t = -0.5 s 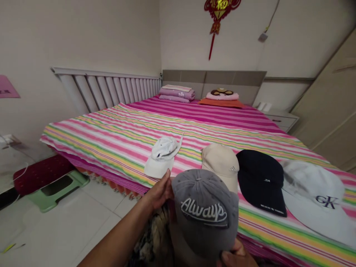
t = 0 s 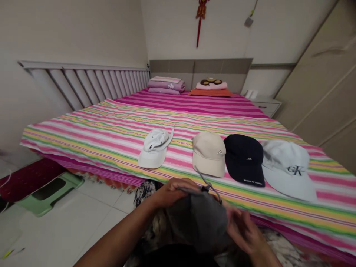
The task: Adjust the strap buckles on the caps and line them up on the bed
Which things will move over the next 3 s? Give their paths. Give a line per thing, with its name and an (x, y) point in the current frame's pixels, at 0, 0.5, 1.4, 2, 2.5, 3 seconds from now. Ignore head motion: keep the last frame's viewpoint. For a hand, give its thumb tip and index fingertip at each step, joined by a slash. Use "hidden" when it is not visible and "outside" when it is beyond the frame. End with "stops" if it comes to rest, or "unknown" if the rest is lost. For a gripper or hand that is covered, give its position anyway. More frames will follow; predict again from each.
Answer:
gray 'Always' baseball cap: (199, 220) (215, 240) (197, 228) (200, 229) stops
left hand: (193, 194)/(200, 192) (196, 199)/(201, 189) (203, 207)/(200, 203) (202, 200)/(199, 200) stops
right hand: (246, 210)/(219, 209) (216, 207)/(209, 210) (211, 210)/(205, 202) (213, 197)/(211, 207) (212, 197)/(210, 204) (208, 196)/(206, 203)

